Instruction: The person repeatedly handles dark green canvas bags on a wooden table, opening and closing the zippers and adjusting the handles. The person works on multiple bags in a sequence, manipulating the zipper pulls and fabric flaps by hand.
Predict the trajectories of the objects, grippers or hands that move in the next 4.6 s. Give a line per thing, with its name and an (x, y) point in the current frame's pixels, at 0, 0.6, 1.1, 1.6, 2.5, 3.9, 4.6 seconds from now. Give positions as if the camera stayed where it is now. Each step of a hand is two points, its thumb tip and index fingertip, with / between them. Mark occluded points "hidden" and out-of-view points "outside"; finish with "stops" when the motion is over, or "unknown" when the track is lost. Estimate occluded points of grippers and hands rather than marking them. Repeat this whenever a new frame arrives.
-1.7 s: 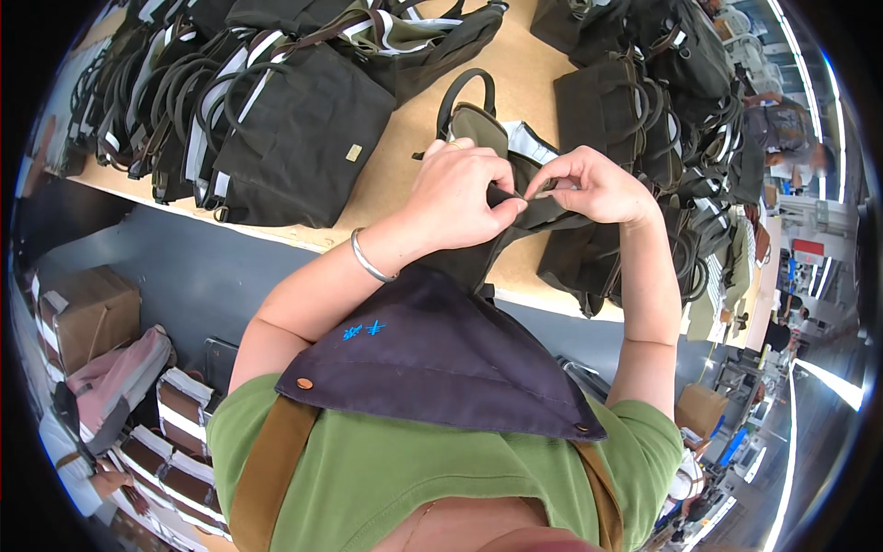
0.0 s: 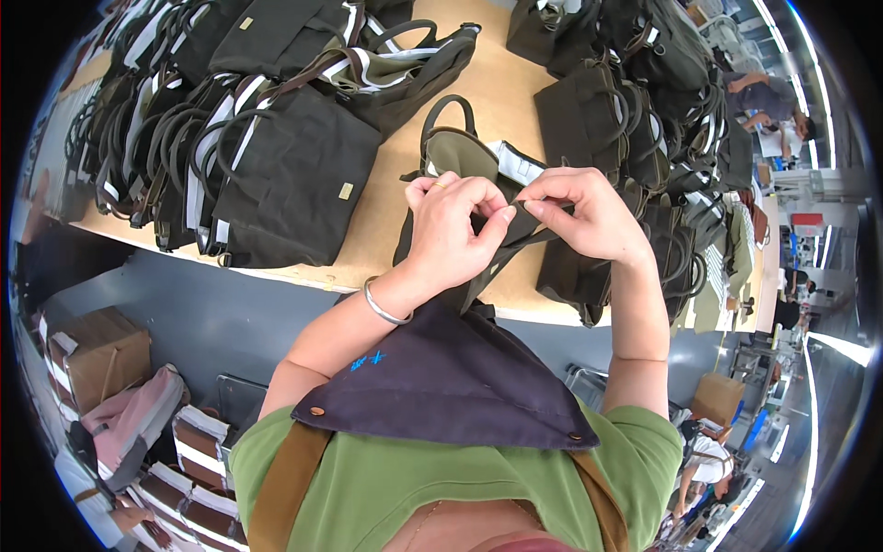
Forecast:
left hand: (508, 215)/(496, 217) (496, 236)/(499, 215) (502, 242)/(494, 228) (515, 250)/(510, 230) (507, 245)/(509, 233) (508, 247)/(499, 240) (517, 239)/(503, 231)
right hand: (529, 211)/(524, 202) (529, 213)/(525, 204) (531, 212)/(529, 206) (533, 220)/(532, 215) (528, 242)/(531, 226) (526, 233)/(523, 219) (524, 227)/(525, 212)

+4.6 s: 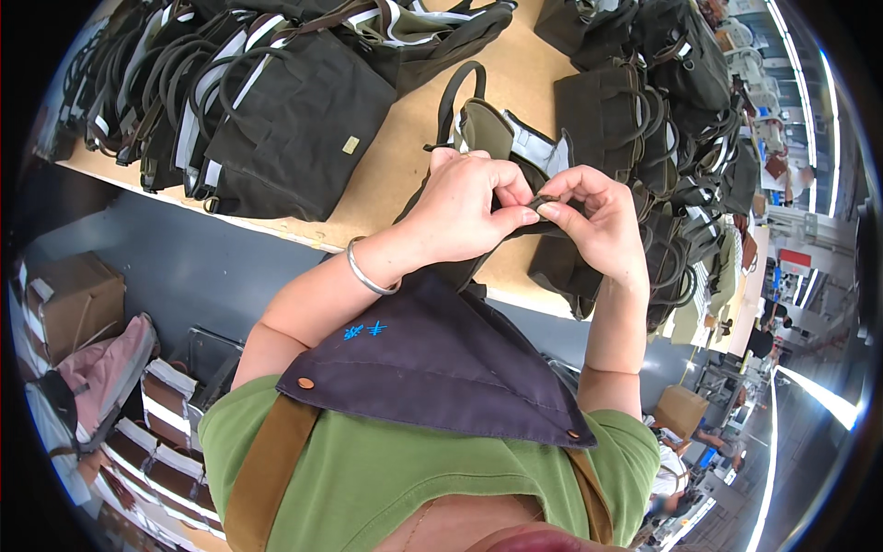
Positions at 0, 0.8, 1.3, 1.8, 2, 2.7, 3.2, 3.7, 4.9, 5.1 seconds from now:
dark green canvas bag: (488, 186) (482, 185) (505, 198) (504, 193) (493, 188) (487, 189) (484, 191) (483, 187) (512, 160) (507, 159)
left hand: (531, 219)/(517, 209) (509, 211)/(504, 202) (511, 244)/(516, 243) (517, 227)/(522, 225) (515, 215)/(516, 217) (514, 211)/(511, 212) (507, 206)/(505, 210) (506, 208)/(502, 205) (493, 193)/(506, 176) (461, 219)/(481, 208)
right hand: (539, 209)/(543, 193) (537, 194)/(533, 182) (548, 247)/(558, 248) (550, 229)/(555, 215) (541, 217)/(546, 200) (533, 212)/(534, 192) (527, 209)/(531, 189) (527, 196)/(532, 179) (506, 199)/(516, 198) (511, 193)/(512, 198)

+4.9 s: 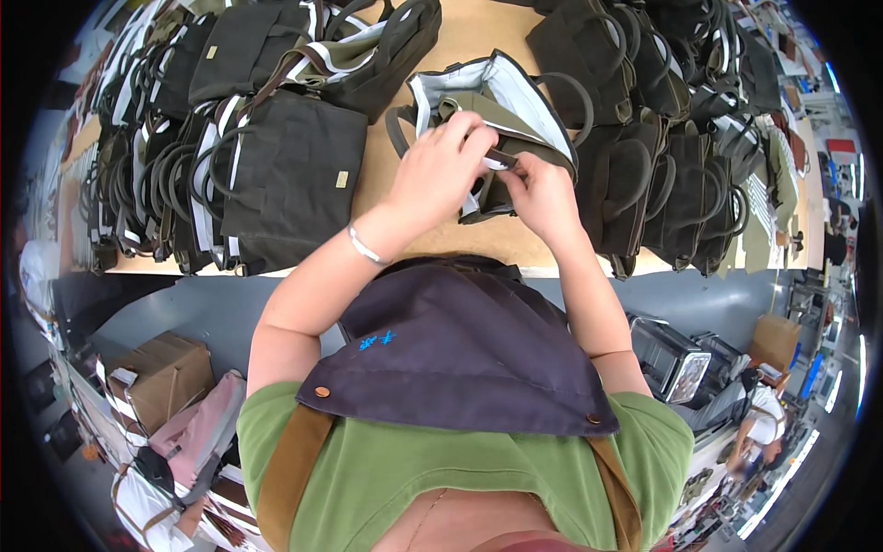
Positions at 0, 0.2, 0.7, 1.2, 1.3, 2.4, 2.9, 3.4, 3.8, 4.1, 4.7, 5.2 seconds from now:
dark green canvas bag: (491, 138) (488, 138) (498, 136) (489, 145) (491, 138) (477, 189) stops
left hand: (481, 179)/(485, 158) (465, 212)/(478, 197) (456, 199)/(465, 196) (473, 201)/(470, 197) (495, 213)/(490, 208) (459, 194)/(464, 172) (458, 188)/(452, 170) (458, 193)/(451, 172) (458, 198)/(451, 178) (462, 201)/(455, 180) (476, 178)/(464, 171) (478, 175)/(464, 168)
right hand: (503, 177)/(514, 173) (505, 170)/(511, 174) (503, 189)/(508, 184) (493, 172)/(497, 169) (499, 171)/(506, 169) (498, 185)/(489, 179) (495, 189)/(483, 182) (498, 195)/(485, 188) (499, 200)/(487, 194) (489, 206)/(490, 206) (497, 186)/(493, 185) (497, 186)/(499, 190)

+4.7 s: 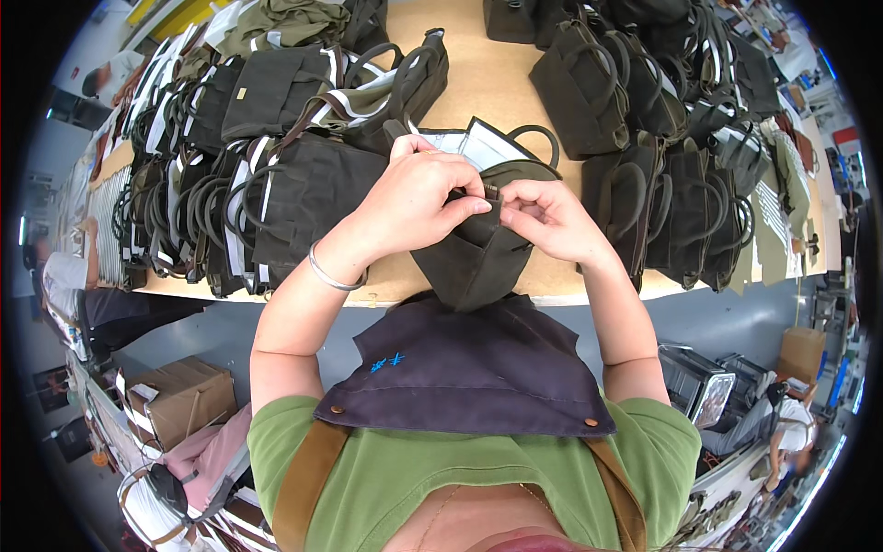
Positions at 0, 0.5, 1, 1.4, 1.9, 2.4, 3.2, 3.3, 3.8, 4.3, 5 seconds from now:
left hand: (479, 210)/(467, 204) (480, 208)/(468, 201) (480, 203)/(464, 197) (465, 205)/(470, 200) (463, 208)/(465, 204) (456, 223)/(458, 217) (471, 232)/(471, 216) (475, 232)/(476, 214) (479, 233)/(477, 227) (475, 231)/(478, 230) (476, 231)/(476, 223)
right hand: (500, 217)/(497, 216) (499, 217)/(501, 220) (500, 218)/(505, 223) (489, 230)/(493, 227) (476, 237)/(484, 233) (517, 252)/(515, 216) (523, 232)/(513, 220) (523, 224)/(512, 220) (522, 220)/(514, 225) (500, 230)/(506, 228) (525, 222)/(520, 216)

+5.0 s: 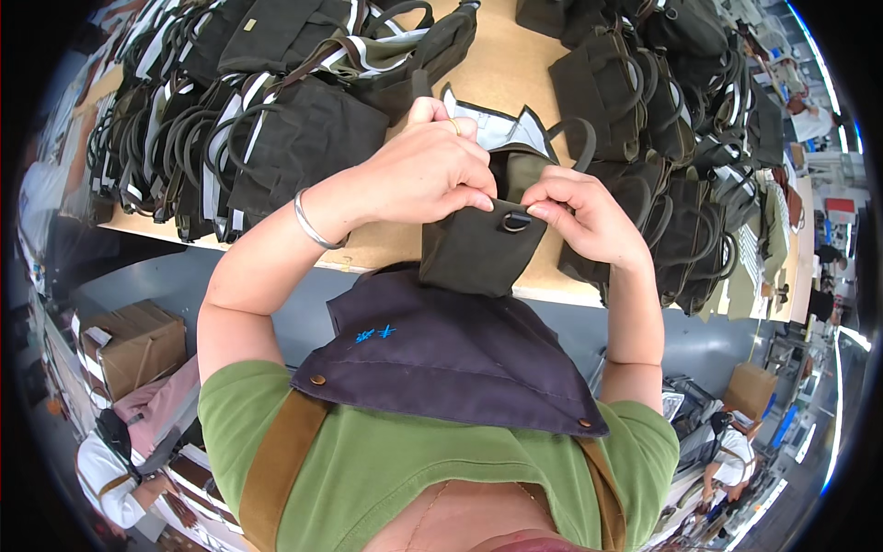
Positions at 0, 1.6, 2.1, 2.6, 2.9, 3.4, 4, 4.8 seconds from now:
dark green canvas bag: (486, 204) (493, 164) (492, 164) (493, 166) (492, 165) (489, 162) (487, 168) (479, 186)
left hand: (483, 212)/(483, 203) (400, 142)/(409, 138) (484, 197)/(488, 196) (442, 187)/(455, 182) (439, 199)/(444, 194) (475, 216)/(468, 202) (481, 158)/(484, 134) (497, 212)/(494, 199)
right hand: (533, 212)/(528, 205) (591, 173)/(583, 185) (520, 159)/(507, 152) (510, 198)/(478, 181) (504, 199)/(488, 188) (504, 192)/(492, 179) (518, 198)/(527, 193) (509, 173)/(505, 175)

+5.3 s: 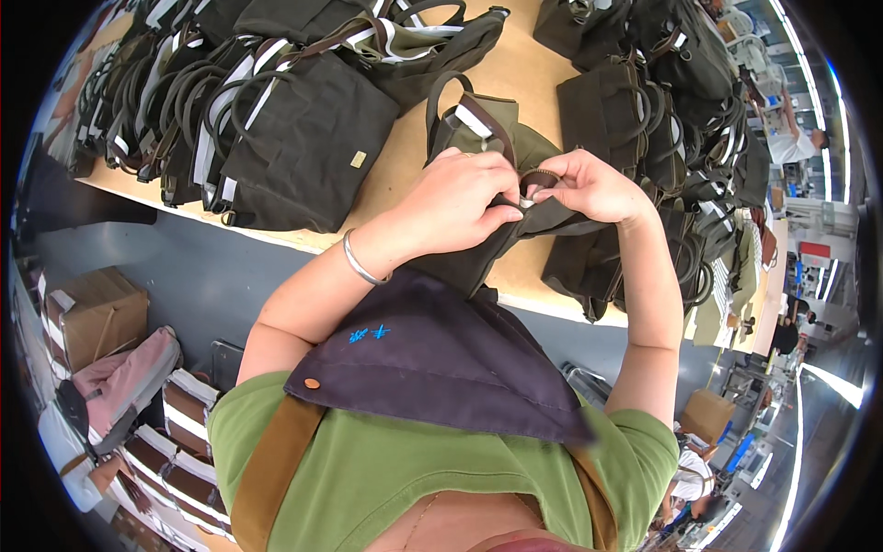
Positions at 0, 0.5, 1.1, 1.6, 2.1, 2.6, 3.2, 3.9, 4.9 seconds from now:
left hand: (512, 216)/(506, 203) (517, 219)/(505, 209) (516, 215)/(503, 207) (515, 215)/(503, 209) (516, 219)/(506, 211) (510, 223)/(508, 200) (515, 224)/(510, 211) (515, 188)/(509, 181) (522, 182)/(523, 182)
right hand: (541, 198)/(523, 194) (566, 203)/(537, 206) (551, 207)/(532, 207) (539, 216)/(529, 206) (538, 223)/(532, 213) (534, 221)/(530, 214) (547, 219)/(535, 203) (540, 202)/(551, 178) (539, 193)/(550, 169)

